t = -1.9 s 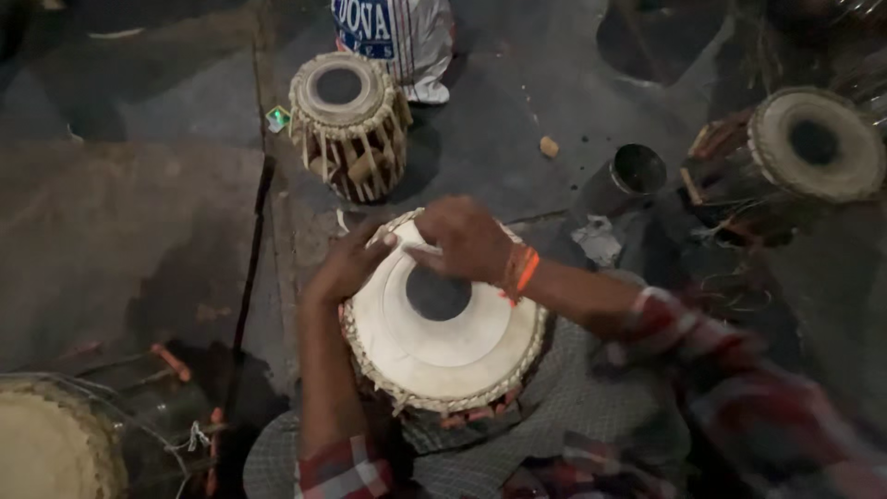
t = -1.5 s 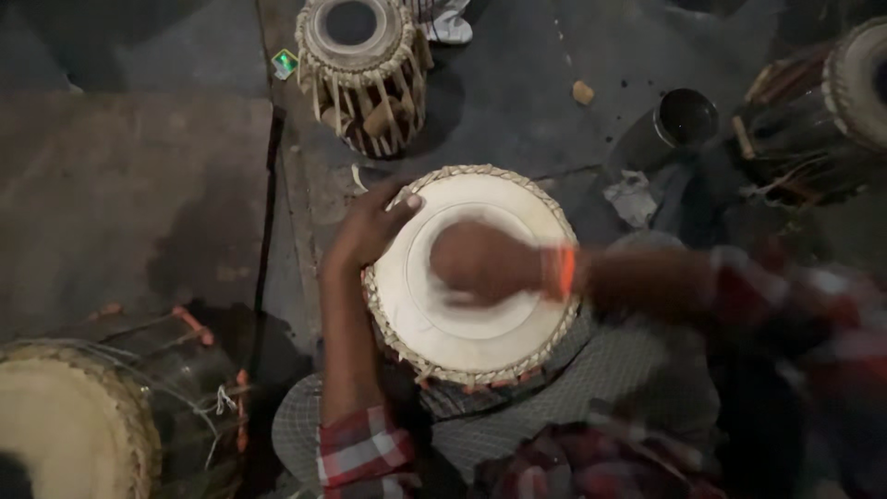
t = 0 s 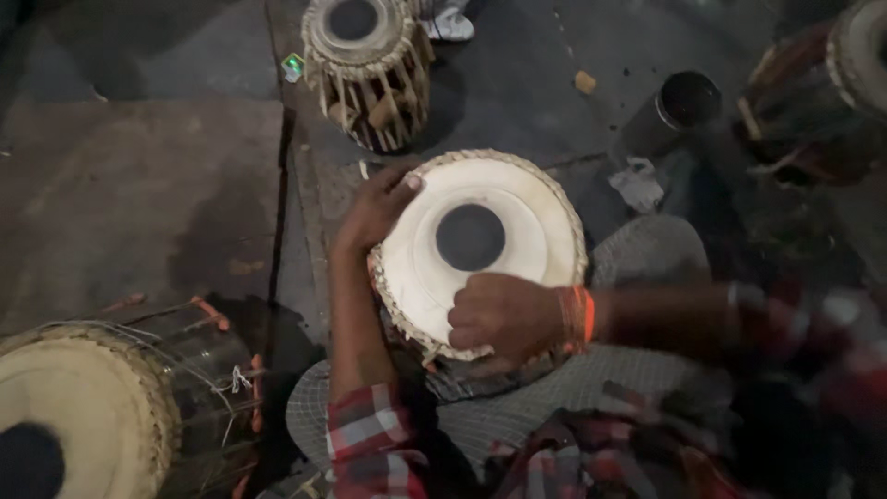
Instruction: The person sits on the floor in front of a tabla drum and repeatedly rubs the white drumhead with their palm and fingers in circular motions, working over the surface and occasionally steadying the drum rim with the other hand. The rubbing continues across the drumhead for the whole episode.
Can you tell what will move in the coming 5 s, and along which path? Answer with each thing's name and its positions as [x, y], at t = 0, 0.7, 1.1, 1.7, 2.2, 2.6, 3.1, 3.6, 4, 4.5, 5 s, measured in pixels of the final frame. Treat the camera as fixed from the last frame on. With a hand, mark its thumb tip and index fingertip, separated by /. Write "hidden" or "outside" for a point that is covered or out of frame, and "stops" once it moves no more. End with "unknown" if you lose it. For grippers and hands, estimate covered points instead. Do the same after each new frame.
small white chalk piece: [474, 352] [447, 317] [460, 323] [433, 234] [477, 315] [460, 272] [431, 227] [440, 312] [429, 278] [418, 212] [430, 334]
left hand: [418, 181]/[418, 167] [400, 168]/[392, 161] [413, 175]/[409, 153] [428, 163]/[432, 158] [433, 168]/[434, 160] [428, 174]/[427, 167] [414, 175]/[419, 164] [408, 177]/[409, 167] [409, 180]/[411, 175] stops
right hand: [456, 310]/[466, 287] [443, 277]/[452, 264] [445, 294]/[458, 280] [429, 253]/[452, 241] [456, 294]/[473, 274] [449, 280]/[463, 258] [428, 262]/[437, 236] [422, 284]/[431, 260] [420, 288]/[432, 270] [421, 266]/[422, 249] [419, 236]/[426, 220]

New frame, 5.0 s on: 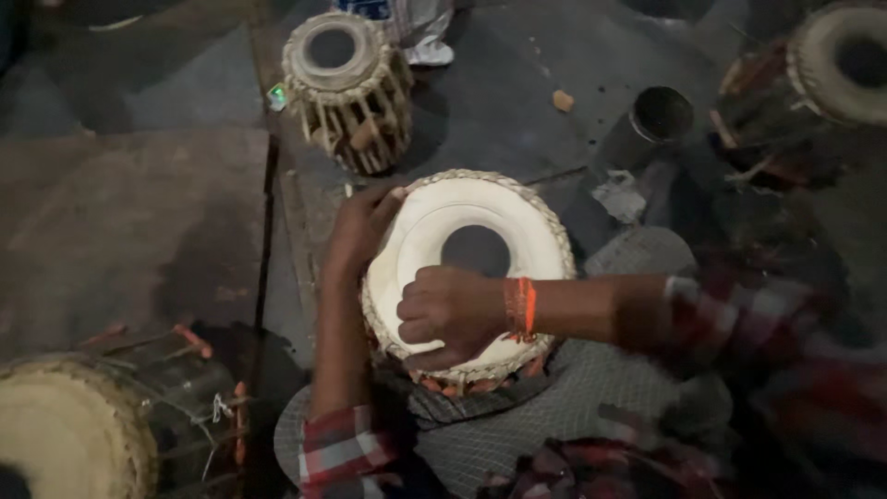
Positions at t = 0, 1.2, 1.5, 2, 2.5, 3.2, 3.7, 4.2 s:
small white chalk piece: [425, 347] hidden hidden hidden [486, 330] [473, 332] [454, 197] [455, 334]
right hand: [411, 248]/[417, 232] [415, 262]/[423, 243] [447, 288]/[456, 267] [470, 265]/[482, 245] [455, 320]/[472, 292] [458, 249]/[477, 233] [434, 259]/[455, 242] [448, 245]/[459, 239]

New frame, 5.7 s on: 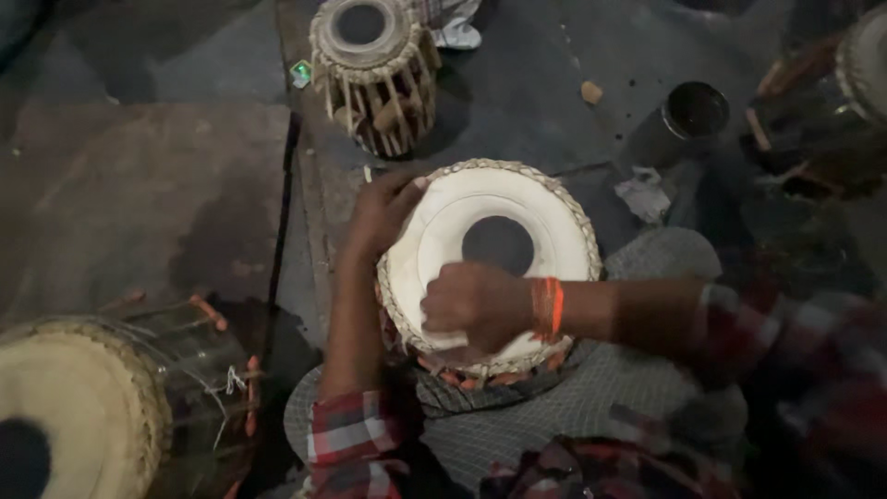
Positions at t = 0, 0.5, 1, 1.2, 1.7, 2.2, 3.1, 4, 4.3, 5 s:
small white chalk piece: [449, 341] [424, 199] [456, 267] [461, 269] [475, 276] [489, 284] hidden [494, 289] [491, 315] [495, 303]
right hand: [430, 315]/[426, 289] [420, 239]/[439, 223] [456, 231]/[475, 215] [462, 215]/[476, 206] [460, 258]/[473, 241] [477, 217]/[488, 207] [466, 240]/[485, 225] [482, 213]/[495, 204] [470, 276]/[487, 257] [491, 217]/[508, 206]

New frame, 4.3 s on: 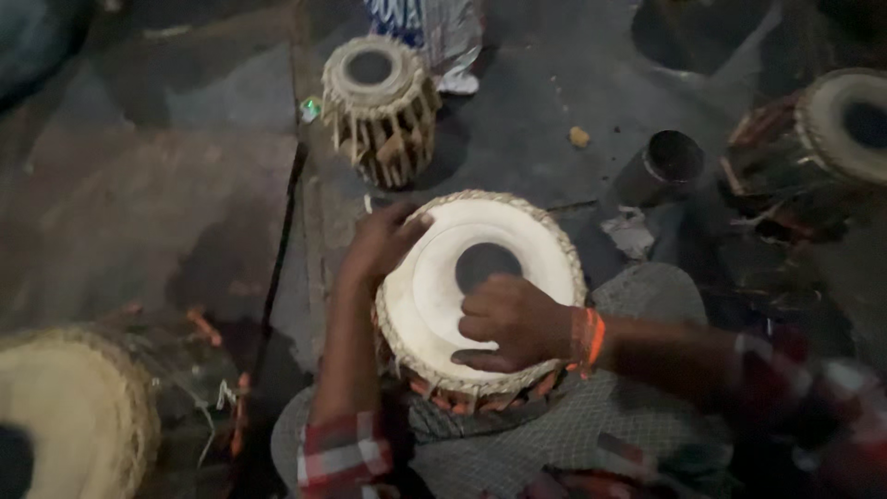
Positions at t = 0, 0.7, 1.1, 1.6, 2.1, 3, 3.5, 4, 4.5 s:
small white chalk piece: [482, 345] [486, 335] [487, 333] [485, 230] [487, 341] [484, 325] [483, 318] hidden hidden
right hand: [463, 307]/[479, 289] [484, 252]/[500, 242] [463, 305]/[479, 291] [463, 281]/[482, 269] [471, 301]/[493, 289] [459, 274]/[485, 264] [485, 265]/[495, 253] [462, 303]/[480, 290] [456, 291]/[483, 275]

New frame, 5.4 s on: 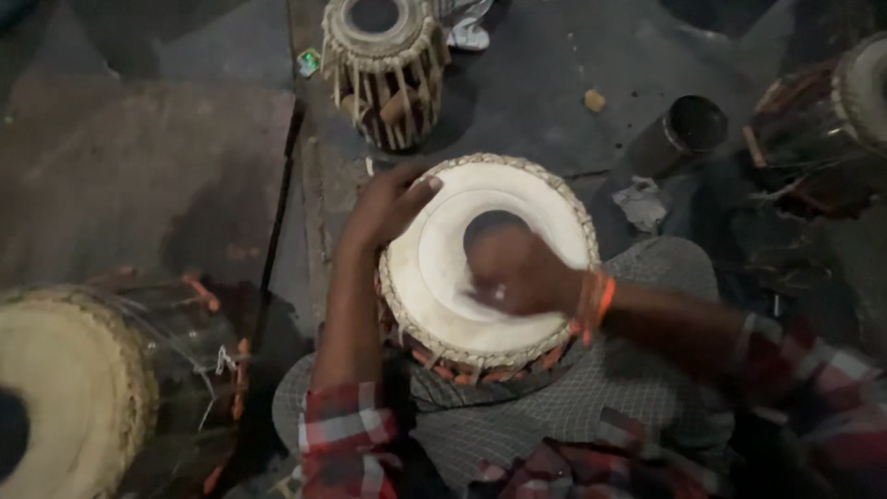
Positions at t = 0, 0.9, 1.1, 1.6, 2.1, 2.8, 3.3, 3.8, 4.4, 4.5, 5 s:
small white chalk piece: [496, 292] [495, 283] [495, 281] [491, 302] [487, 322] [471, 345] hidden hidden hidden [500, 198] [491, 297]
right hand: [468, 279]/[493, 263] [469, 258]/[488, 243] [469, 275]/[490, 259] [468, 255]/[493, 243] [475, 268]/[494, 254] [471, 218]/[481, 222] [457, 239]/[476, 232] [470, 206]/[487, 205] [469, 270]/[491, 255] [478, 241]/[498, 231] [468, 281]/[486, 268]

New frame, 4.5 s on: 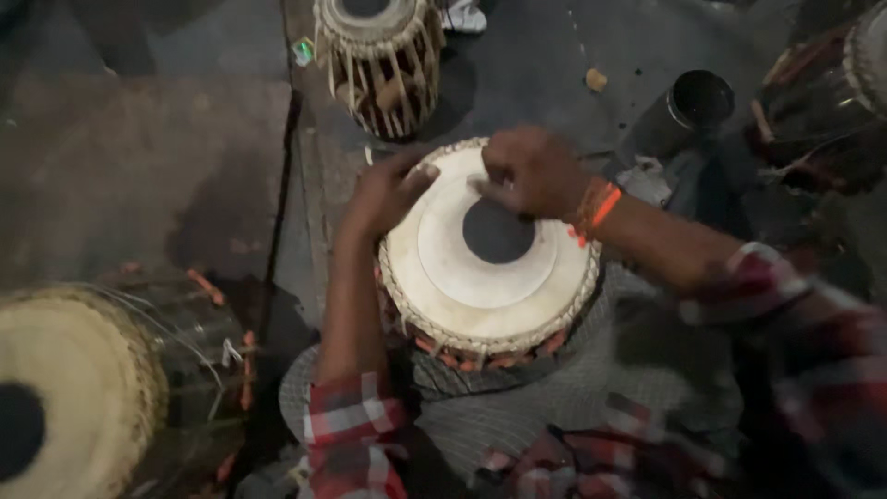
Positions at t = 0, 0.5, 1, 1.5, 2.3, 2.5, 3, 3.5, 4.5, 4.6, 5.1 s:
tabla drum with white head and orange lacing: [489, 251] [487, 254] [487, 254] [489, 256] [491, 258] [492, 254] [492, 255] [495, 256] [459, 254] [458, 259] [475, 241]
small white chalk piece: [499, 183] [491, 283] [472, 232] [453, 183] [441, 263] [441, 260] [440, 253] [457, 294] [453, 312] hidden hidden
left hand: [434, 170]/[429, 152] [433, 173]/[425, 157] [434, 172]/[427, 157] [433, 175]/[428, 161] [429, 171]/[425, 164] [425, 168]/[423, 157] [428, 167]/[427, 161] [429, 166]/[428, 157] [407, 174]/[402, 170] [406, 181]/[398, 167] [482, 208]/[471, 185]
right hand: [478, 227]/[497, 217] [468, 269]/[485, 254] [465, 255]/[478, 237] [443, 235]/[466, 216] [430, 270]/[447, 250] [422, 245]/[438, 229] [432, 257]/[440, 241] [434, 261]/[444, 248] [460, 286]/[468, 264] [464, 250]/[475, 224] [500, 203]/[516, 155]

